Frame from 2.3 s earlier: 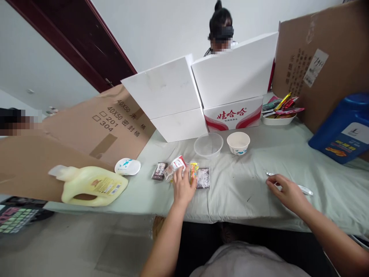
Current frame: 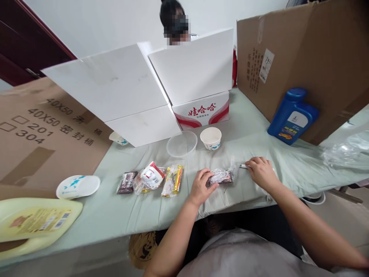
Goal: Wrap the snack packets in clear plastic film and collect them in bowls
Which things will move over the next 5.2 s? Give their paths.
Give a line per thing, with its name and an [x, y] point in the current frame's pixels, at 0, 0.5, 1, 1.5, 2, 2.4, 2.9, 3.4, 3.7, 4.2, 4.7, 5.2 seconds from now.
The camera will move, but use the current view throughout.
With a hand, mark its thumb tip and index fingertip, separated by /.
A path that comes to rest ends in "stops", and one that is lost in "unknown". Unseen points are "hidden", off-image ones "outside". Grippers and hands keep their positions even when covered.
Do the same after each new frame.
dark brown snack packets: [220, 177] [210, 179] [209, 178] [209, 178] [212, 185] [214, 187] [212, 192] [180, 137] [183, 144] stops
clear plastic film: [221, 175] [210, 177] [210, 174] [210, 176] [212, 191] [215, 188] [212, 189] [208, 191] [208, 191] [208, 191] [211, 192] [212, 176]
left hand: [215, 183]/[214, 176] [188, 183]/[184, 183] [200, 183]/[199, 174] [202, 191]/[206, 182] [212, 216]/[212, 216] [212, 190]/[218, 184] [217, 204]/[216, 186] [185, 139]/[180, 133] [182, 139]/[179, 134] [185, 238]/[193, 197] [190, 208]/[193, 210] [187, 178]/[187, 178]
right hand: [246, 165]/[243, 164] [231, 177]/[227, 173] [230, 181]/[227, 184] [225, 185]/[222, 188] [227, 181]/[217, 176] [224, 175]/[220, 169] [224, 175]/[219, 170] [224, 175]/[220, 170] [224, 175]/[219, 170] [225, 172]/[221, 169] [238, 203]/[234, 203] [235, 166]/[233, 167]

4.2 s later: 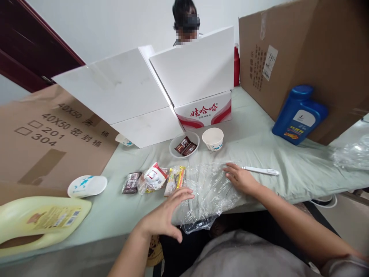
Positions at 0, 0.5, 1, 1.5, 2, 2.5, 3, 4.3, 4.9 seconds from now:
clear plastic film: [209, 195] [212, 194] [213, 177] [214, 175] [216, 182] [221, 194] [221, 186] [233, 191] [224, 183]
left hand: [187, 239]/[195, 198] [191, 209]/[195, 211] [189, 179]/[189, 179] [191, 176]/[186, 171] [215, 194]/[213, 177] [198, 213]/[200, 207] [197, 182]/[197, 183] [236, 219]/[239, 201] [235, 219]/[236, 199]
right hand: [228, 173]/[223, 170] [240, 205]/[236, 205] [237, 166]/[236, 167] [233, 162]/[234, 158] [223, 192]/[222, 173] [253, 205]/[247, 203] [247, 178]/[248, 179] [257, 213]/[247, 214] [219, 170]/[220, 170]

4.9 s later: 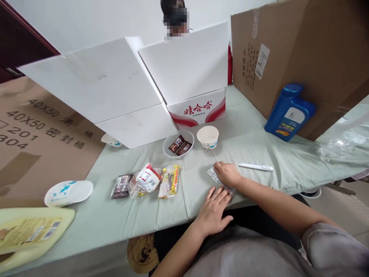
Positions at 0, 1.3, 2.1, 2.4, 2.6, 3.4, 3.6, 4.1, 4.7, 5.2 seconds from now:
white utility knife: [255, 167] [255, 167] [255, 167] [255, 167] [255, 167] [255, 167] [253, 168] [246, 169] [204, 167] [240, 161]
clear plastic film: [220, 181] [224, 187] [219, 180] [221, 176] [217, 178] [210, 138] [208, 138] hidden hidden hidden
yellow snack sticks: [170, 181] [170, 181] [170, 181] [170, 181] [170, 181] [170, 181] [170, 181] [190, 173] [189, 170] [203, 170]
clear plastic film: [169, 181] [169, 181] [169, 181] [169, 181] [169, 181] [169, 181] [169, 181] [190, 173] [189, 170] [201, 173]
left hand: [232, 216]/[233, 197] [223, 189]/[222, 182] [215, 182]/[217, 179] [214, 181]/[216, 177] [213, 181]/[214, 176] [212, 181]/[213, 178] [190, 180]/[186, 169] [200, 181]/[205, 175] [186, 178]/[179, 173] [183, 179]/[182, 180]
right hand: [215, 168]/[216, 168] [231, 204]/[227, 204] [216, 172]/[218, 171] [223, 169]/[221, 167] [222, 181]/[219, 182] [210, 148]/[210, 146] [236, 163]/[235, 159] [244, 169]/[240, 165] [205, 169]/[202, 167] [217, 169]/[214, 163]

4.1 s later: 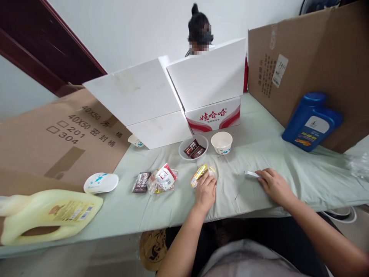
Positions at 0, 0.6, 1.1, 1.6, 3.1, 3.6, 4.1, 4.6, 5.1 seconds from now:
white utility knife: [261, 177] [217, 172] [255, 168] stops
yellow snack sticks: [202, 176] [201, 174] [215, 175] [216, 177] [183, 152] [196, 151] stops
clear plastic film: [202, 176] [201, 174] [213, 177] [214, 177] [208, 184] [208, 183] [215, 197] [220, 191] [222, 189]
left hand: [212, 185]/[217, 180] [198, 180]/[193, 175] [196, 181]/[195, 182] [207, 186]/[207, 180] [190, 163]/[186, 158] [222, 184]/[221, 179] [195, 214]/[197, 216] [197, 195]/[198, 196] [203, 189]/[203, 186]
right hand: [258, 177]/[254, 173] [217, 174]/[215, 172] [230, 175]/[226, 168] [228, 195]/[229, 198] [226, 181]/[221, 175] [226, 181]/[221, 174] [242, 220]/[232, 201] [243, 189]/[237, 187] [243, 179]/[242, 171]

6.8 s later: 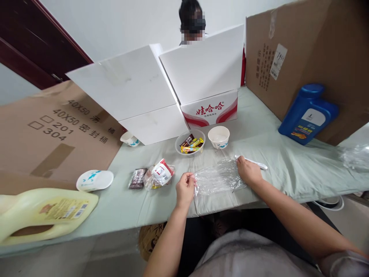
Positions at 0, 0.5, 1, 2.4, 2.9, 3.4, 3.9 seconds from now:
clear plastic film: [217, 178] [221, 177] [218, 177] [222, 180] [223, 181] [234, 196] [223, 183]
left hand: [193, 175]/[194, 175] [202, 178]/[203, 176] [215, 190]/[215, 174] [195, 179]/[194, 176] [212, 190]/[205, 174] [237, 214]/[243, 202] [230, 210]/[227, 185]
right hand: [238, 161]/[240, 163] [236, 160]/[239, 162] [225, 175]/[223, 167] [248, 170]/[249, 170] [240, 201]/[237, 176] [261, 214]/[252, 217] [221, 170]/[218, 169]

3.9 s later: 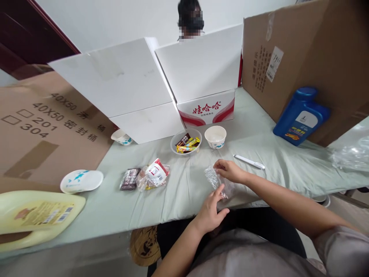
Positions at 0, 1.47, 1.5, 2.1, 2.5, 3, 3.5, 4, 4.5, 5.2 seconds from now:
white utility knife: [249, 162] [249, 162] [249, 162] [249, 162] [249, 162] [249, 162] [249, 162] [250, 160] [228, 181] [262, 170]
clear plastic film: [219, 183] [221, 189] [221, 189] [216, 181] [219, 178] [215, 134] [214, 136] [217, 137] hidden hidden
red and white wrapped snack bundle: [156, 172] [156, 172] [156, 172] [156, 172] [156, 172] [156, 172] [156, 172] [192, 172] [216, 179] [216, 181]
left hand: [225, 210]/[223, 185] [217, 189]/[219, 183] [217, 190]/[219, 183] [207, 186]/[212, 173] [213, 186]/[216, 184] [211, 186]/[212, 181] [197, 183]/[196, 177] [191, 179]/[190, 173] [217, 187]/[207, 174] [212, 184]/[211, 186]
right hand: [217, 170]/[214, 169] [230, 208]/[222, 203] [229, 207]/[223, 204] [217, 175]/[216, 175] [222, 170]/[220, 168] [215, 139]/[212, 139] [211, 138]/[213, 139] [247, 166]/[244, 159] [233, 183]/[222, 181] [223, 186]/[218, 170]

